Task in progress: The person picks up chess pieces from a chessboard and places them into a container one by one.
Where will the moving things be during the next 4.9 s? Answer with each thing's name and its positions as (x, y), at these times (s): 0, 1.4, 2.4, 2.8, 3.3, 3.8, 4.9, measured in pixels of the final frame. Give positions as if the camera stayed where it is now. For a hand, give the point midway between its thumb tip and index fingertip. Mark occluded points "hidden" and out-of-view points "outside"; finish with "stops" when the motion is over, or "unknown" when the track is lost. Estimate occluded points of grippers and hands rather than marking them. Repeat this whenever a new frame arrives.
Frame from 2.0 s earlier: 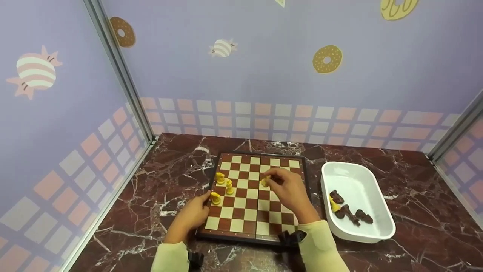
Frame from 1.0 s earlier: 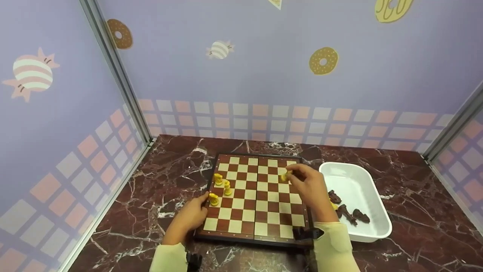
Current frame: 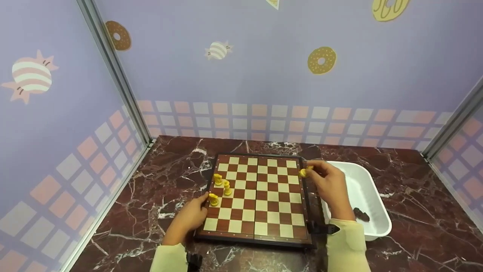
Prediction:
small yellow chess pawn: (303, 172) (324, 174) (332, 187) stops
right hand: (304, 164) (324, 165) (330, 167) (329, 166) (323, 166) (312, 165) (296, 166)

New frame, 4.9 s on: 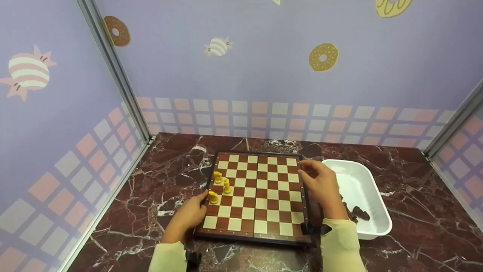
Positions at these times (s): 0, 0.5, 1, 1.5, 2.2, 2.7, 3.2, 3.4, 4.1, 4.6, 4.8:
right hand: (297, 165) (291, 165) (283, 167) (276, 169) (266, 174) (259, 177) (253, 180) (251, 181) (243, 185) (233, 184) (228, 187)

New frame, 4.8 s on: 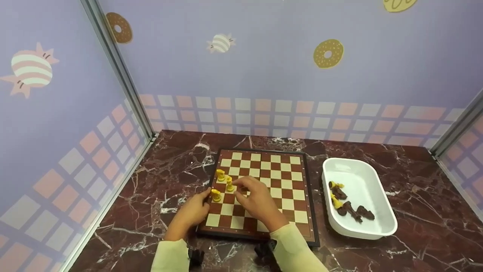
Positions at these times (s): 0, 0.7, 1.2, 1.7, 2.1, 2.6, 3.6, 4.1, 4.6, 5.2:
yellow chess knight: (216, 196) (216, 196) (216, 196) (214, 196) (214, 195) (219, 195) (242, 190) (255, 186) (263, 183) (276, 178)
right hand: (231, 185) (220, 186) (211, 188) (208, 191) (208, 190) (213, 188) (236, 183) (249, 180) (258, 176) (273, 169)

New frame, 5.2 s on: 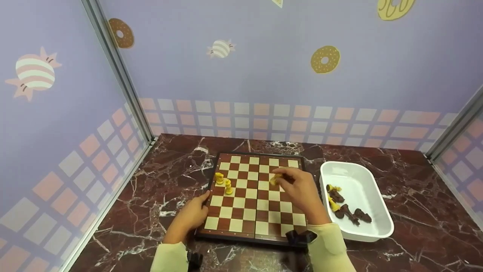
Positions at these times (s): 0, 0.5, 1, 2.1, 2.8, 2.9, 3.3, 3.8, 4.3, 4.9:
yellow chess knight: (275, 181) (286, 177) (298, 175) (320, 176) (331, 183) (330, 184) (332, 183) hidden hidden (360, 193)
right hand: (272, 172) (283, 169) (296, 166) (320, 167) (330, 170) (330, 170) (332, 169) (331, 167) (325, 166) (313, 165)

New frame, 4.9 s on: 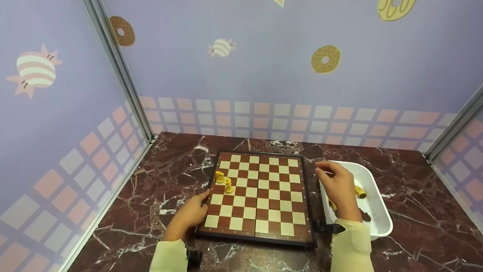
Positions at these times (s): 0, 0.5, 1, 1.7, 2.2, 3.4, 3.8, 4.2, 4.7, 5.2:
tall yellow chess piece: (229, 186) (229, 186) (229, 186) (229, 186) (229, 186) (228, 185) (228, 185) (230, 184) (233, 181) (241, 182)
right hand: (313, 164) (295, 164) (268, 167) (242, 171) (233, 171) (223, 178) (223, 178) (224, 176) (229, 174) (236, 174)

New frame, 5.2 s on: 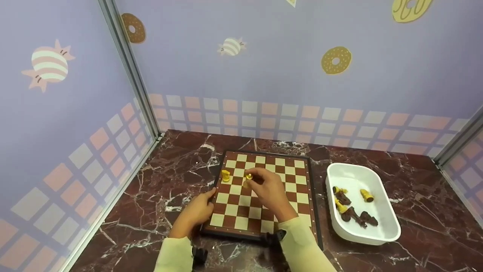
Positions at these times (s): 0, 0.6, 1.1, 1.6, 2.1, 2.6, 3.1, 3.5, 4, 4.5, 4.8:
tall yellow chess piece: (248, 181) (256, 185) (265, 184) (277, 182) (289, 180) (302, 177) (316, 175) (328, 174) (341, 176) (345, 180) (347, 183)
right hand: (243, 173) (251, 178) (260, 177) (272, 175) (285, 172) (299, 169) (313, 167) (325, 166) (337, 169) (341, 172) (344, 174)

